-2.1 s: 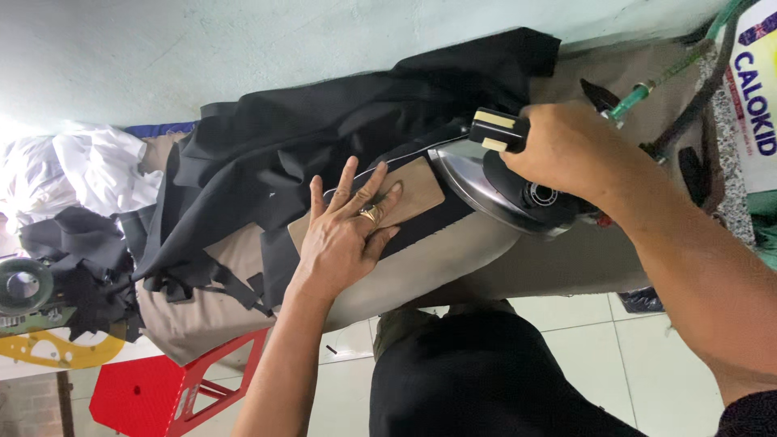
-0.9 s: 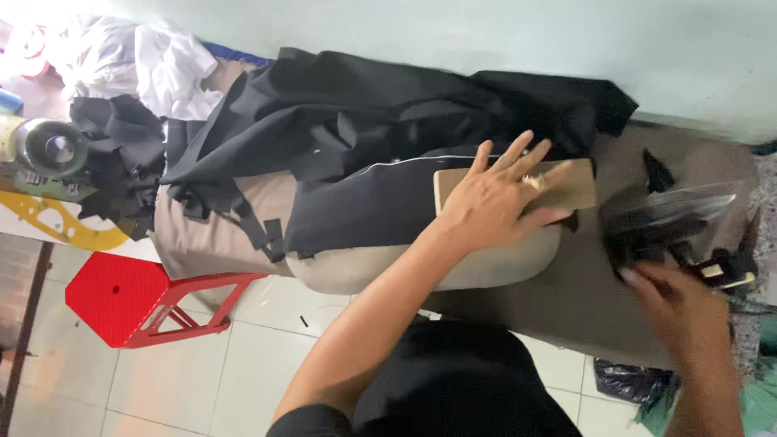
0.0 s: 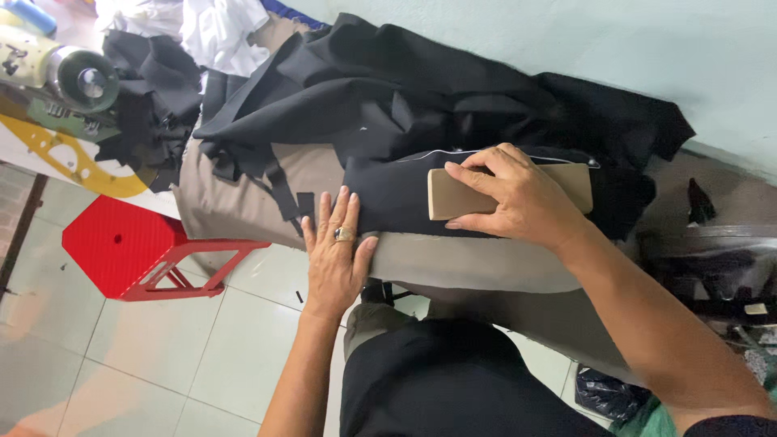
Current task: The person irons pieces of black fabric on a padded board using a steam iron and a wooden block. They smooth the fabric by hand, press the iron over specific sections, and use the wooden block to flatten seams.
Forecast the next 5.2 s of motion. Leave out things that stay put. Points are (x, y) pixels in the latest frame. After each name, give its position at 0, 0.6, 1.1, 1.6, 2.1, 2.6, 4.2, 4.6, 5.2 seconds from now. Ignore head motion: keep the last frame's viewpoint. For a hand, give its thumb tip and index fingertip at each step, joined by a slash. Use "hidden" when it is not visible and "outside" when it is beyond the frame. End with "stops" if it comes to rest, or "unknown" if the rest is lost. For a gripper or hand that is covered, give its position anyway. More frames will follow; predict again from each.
wooden block: (510, 192) (426, 195) (394, 198) (536, 175) (577, 179) (570, 205) (393, 227) (398, 232) (332, 226)
black fabric piece with white edge: (413, 200) (413, 200) (413, 200) (453, 195) (472, 189) (468, 184) (477, 194) stops
left hand: (376, 240)/(356, 197) (305, 227)/(304, 211) (309, 209)/(359, 231) (314, 214)/(356, 234) (298, 143)/(288, 162) (286, 130)/(278, 180) (281, 216)/(243, 216) (436, 270)/(442, 220) (366, 236)/(353, 198)
right hand: (450, 223)/(445, 171) (370, 233)/(361, 183) (343, 233)/(333, 181) (471, 164)/(508, 122) (516, 154)/(565, 119) (523, 222)/(537, 166) (342, 268)/(329, 214) (763, 339)/(754, 308) (742, 276)/(748, 276)

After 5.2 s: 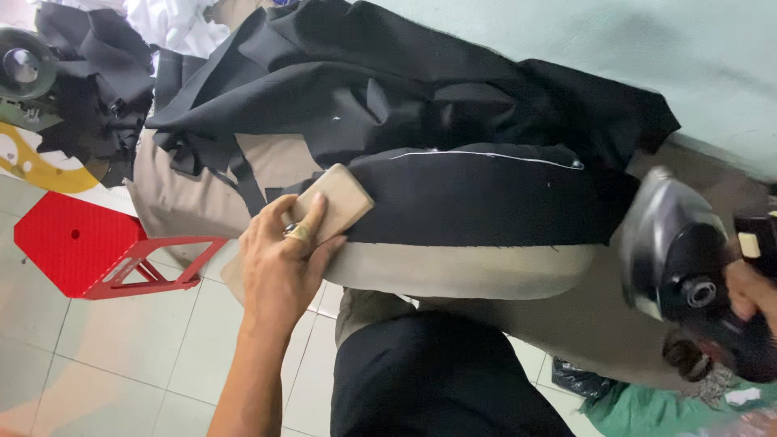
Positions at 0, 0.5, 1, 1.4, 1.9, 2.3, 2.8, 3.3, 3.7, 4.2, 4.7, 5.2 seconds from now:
steam iron: (692, 269) (467, 238) (402, 241) (365, 243) (437, 256) (532, 274) (609, 265) (512, 239) (506, 239) (579, 259) (646, 288) (559, 228)
wooden block: (300, 231) (284, 229) (277, 222) (263, 237) (279, 229) (347, 231) (416, 229) (318, 252) (312, 254) (398, 224) (474, 224) (350, 215)
left hand: (339, 240)/(322, 200) (309, 244)/(285, 206) (292, 244)/(273, 207) (274, 246)/(258, 215) (315, 256)/(314, 213) (383, 262)/(402, 227) (444, 258)/(465, 225) (353, 273)/(360, 238) (348, 278)/(351, 243) (430, 258)/(450, 221) (502, 261)/(527, 224) (377, 241)/(384, 198)
right hand: (719, 266)/(725, 266) (434, 256)/(491, 253) (359, 270)/(420, 259) (314, 284)/(379, 261) (401, 310)/(454, 276) (518, 312)/(555, 296) (603, 277)/(633, 263) (483, 262)/(542, 264) (470, 263)/(523, 263) (550, 254)/(585, 252) (631, 270)/(647, 282) (516, 238)/(547, 233)

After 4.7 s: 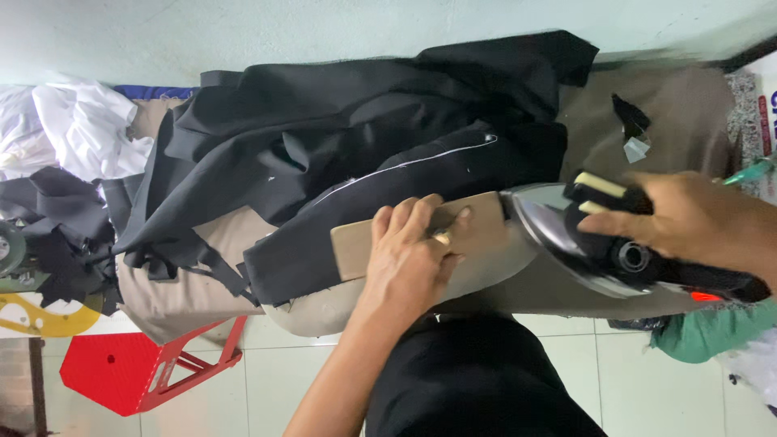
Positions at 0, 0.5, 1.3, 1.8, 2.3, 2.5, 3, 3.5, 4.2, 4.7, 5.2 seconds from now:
steam iron: (607, 237) (482, 219) (530, 209) (571, 223) (614, 236) (626, 236) (675, 137) (666, 154) stops
wooden block: (419, 235) (295, 275) (338, 253) (385, 237) (417, 217) (441, 210) (479, 203) (449, 216) (402, 184) (359, 238) (465, 212)
black fabric piece with white edge: (401, 185) (401, 185) (401, 185) (401, 185) (401, 185) (401, 185) (401, 185) (401, 185) (389, 236) (454, 191) (397, 225)
left hand: (459, 260)/(467, 218) (333, 288)/(322, 247) (380, 271)/(382, 230) (423, 259)/(438, 219) (453, 241)/(471, 200) (470, 241)/(494, 199) (509, 230)/(526, 190) (500, 227)/(490, 185) (234, 266)/(258, 268) (249, 256)/(248, 254) (385, 332)/(383, 324)
right hand: (586, 223)/(613, 226) (443, 246)/(482, 223) (492, 199)/(535, 191) (541, 221)/(571, 213) (585, 229)/(612, 230) (608, 233)/(635, 235) (678, 152)/(695, 145) (601, 229)/(606, 213) (384, 230)/(362, 191) (350, 282)/(314, 257) (424, 266)/(406, 243)

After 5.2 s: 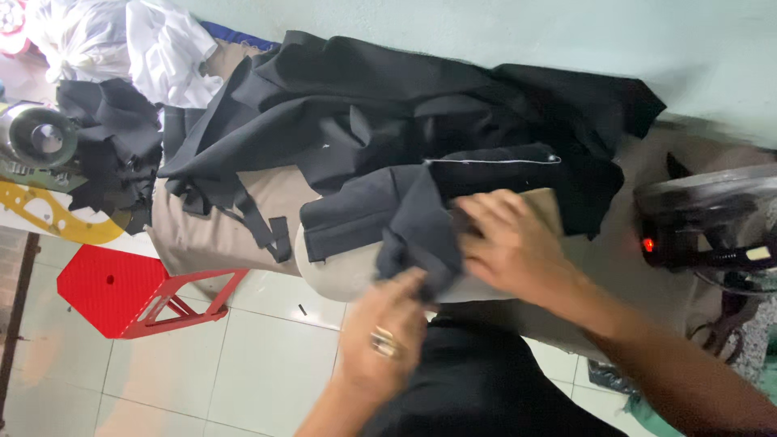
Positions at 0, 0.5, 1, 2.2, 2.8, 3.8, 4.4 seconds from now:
wooden block: (516, 222) (631, 208) (566, 217) (367, 250) (450, 232) (544, 212) (410, 198)
black fabric piece with white edge: (443, 218) (569, 227) (301, 45) (320, 132) stops
left hand: (423, 309)/(422, 301) (657, 313)/(651, 282) (100, 136)/(19, 78) (221, 277)/(229, 217) (376, 280)/(349, 220) (378, 279)/(353, 234) (341, 254)/(316, 206)
right hand: (460, 263)/(452, 236) (614, 224)/(610, 198) (552, 252)/(573, 210) (337, 281)/(315, 249) (421, 262)/(402, 227) (533, 237)/(540, 192) (374, 230)/(361, 191)

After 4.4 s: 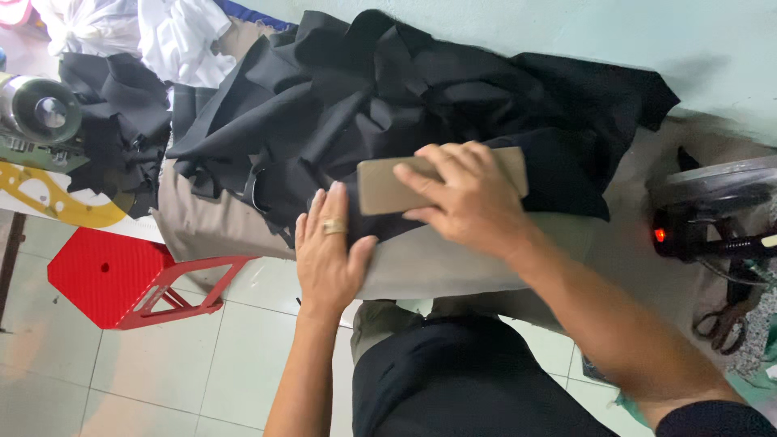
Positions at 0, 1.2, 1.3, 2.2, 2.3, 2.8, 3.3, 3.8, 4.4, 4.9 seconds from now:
wooden block: (442, 181) (643, 254) stops
black fabric piece with white edge: (340, 121) (340, 121) (340, 121) (340, 121) (340, 121) (340, 121) (340, 121) (340, 121) (340, 121) (326, 115)
large black garment: (443, 134) (456, 160) (449, 158) (416, 185) (417, 181) (414, 183) (422, 177) (422, 177) (412, 176) (407, 171)
left hand: (370, 238)/(343, 189) (303, 194)/(306, 200) (294, 189)/(301, 196) (263, 247)/(278, 273) (268, 236)/(273, 267) (265, 255)/(272, 264) (420, 212)/(408, 170) (402, 213)/(387, 183) (381, 168)/(370, 159) (327, 167)/(323, 163)
right hand: (405, 213)/(394, 172) (626, 195)/(598, 203) (611, 170)/(595, 180) (553, 139)/(569, 166) (538, 118)/(558, 142) (535, 117)/(553, 129) (446, 200)/(470, 148) (437, 255)/(435, 202) (439, 258)/(429, 210) (441, 258)/(429, 211)

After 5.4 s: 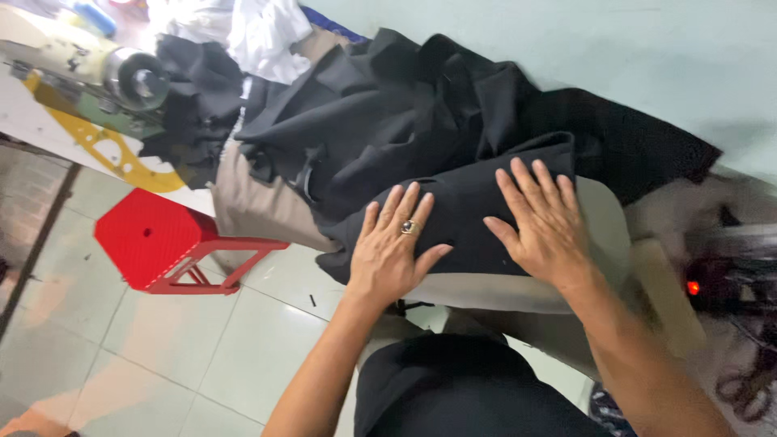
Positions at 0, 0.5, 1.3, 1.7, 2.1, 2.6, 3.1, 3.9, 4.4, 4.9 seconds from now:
steam iron: (737, 273) (737, 273) (737, 273) (737, 273) (737, 273) (737, 273) (737, 273) outside (682, 257) (503, 226)
black fabric piece with white edge: (376, 121) (376, 121) (342, 133) (516, 140) (563, 143) (481, 169) (494, 210) (487, 225) stops
left hand: (449, 248)/(430, 194) (428, 222)/(416, 184) (283, 112)/(286, 102) (503, 84)/(526, 61) (483, 119)/(492, 110) (314, 169)/(328, 158) (306, 222)/(325, 222) (480, 299)/(487, 255) (477, 304)/(482, 266) (433, 277)/(404, 234)
right hand: (487, 222)/(498, 173) (471, 226)/(488, 171) (469, 225)/(486, 173) (505, 127)/(546, 46) (609, 102)/(605, 82) (656, 213)/(632, 202) (648, 251)/(612, 237) outside (676, 225)/(695, 228) (448, 209)/(491, 199)

